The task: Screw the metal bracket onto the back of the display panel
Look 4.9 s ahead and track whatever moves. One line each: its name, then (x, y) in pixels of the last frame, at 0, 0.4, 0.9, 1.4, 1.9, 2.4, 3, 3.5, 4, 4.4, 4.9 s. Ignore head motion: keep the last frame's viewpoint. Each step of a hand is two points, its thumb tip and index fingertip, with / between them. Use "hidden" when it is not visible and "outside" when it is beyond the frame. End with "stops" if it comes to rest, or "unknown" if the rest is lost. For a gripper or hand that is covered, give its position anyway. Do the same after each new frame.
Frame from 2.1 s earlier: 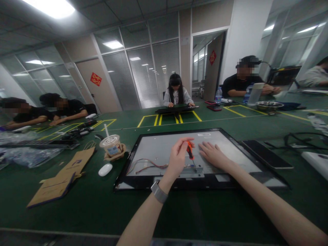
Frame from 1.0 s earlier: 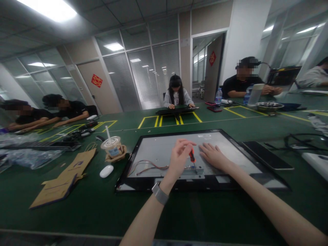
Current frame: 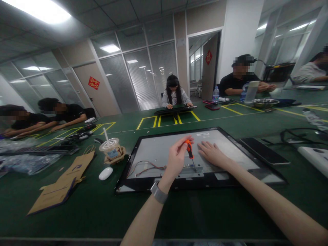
left hand: (188, 143)/(191, 137) (190, 145)/(192, 141) (193, 146)/(193, 144) (188, 143)/(192, 143) (186, 142)/(191, 138) (188, 144)/(193, 138) (190, 144)/(194, 143) (192, 146)/(194, 142) (192, 146)/(194, 142) (189, 143)/(191, 141) (189, 143)/(191, 141)

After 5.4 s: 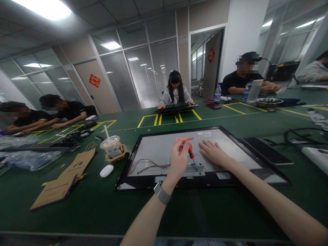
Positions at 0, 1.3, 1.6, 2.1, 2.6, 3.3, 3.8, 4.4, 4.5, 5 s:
left hand: (189, 140)/(193, 139) (188, 143)/(196, 140) (194, 145)/(196, 143) (193, 144)/(195, 140) (189, 141)/(194, 140) (188, 141)/(195, 138) (194, 144)/(195, 141) (194, 144)/(196, 142) (192, 143)/(195, 142) (189, 142)/(194, 139)

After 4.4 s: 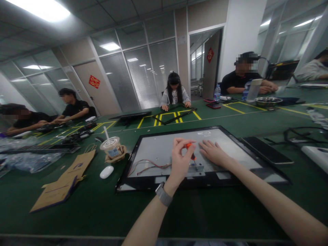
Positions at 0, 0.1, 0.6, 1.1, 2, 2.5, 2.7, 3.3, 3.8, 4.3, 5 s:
left hand: (193, 145)/(195, 142) (191, 144)/(195, 142) (189, 142)/(194, 140) (193, 145)/(194, 141) (189, 143)/(193, 139) (184, 142)/(191, 141) (189, 142)/(192, 141) (190, 143)/(195, 138) (186, 141)/(193, 139) (187, 142)/(193, 137) (184, 141)/(191, 137)

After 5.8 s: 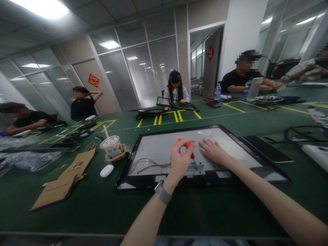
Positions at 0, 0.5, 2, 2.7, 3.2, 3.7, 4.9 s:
left hand: (193, 143)/(196, 141) (194, 144)/(197, 142) (189, 141)/(194, 141) (188, 140)/(192, 135) (187, 140)/(191, 136) (187, 140)/(193, 137) (190, 142)/(196, 139)

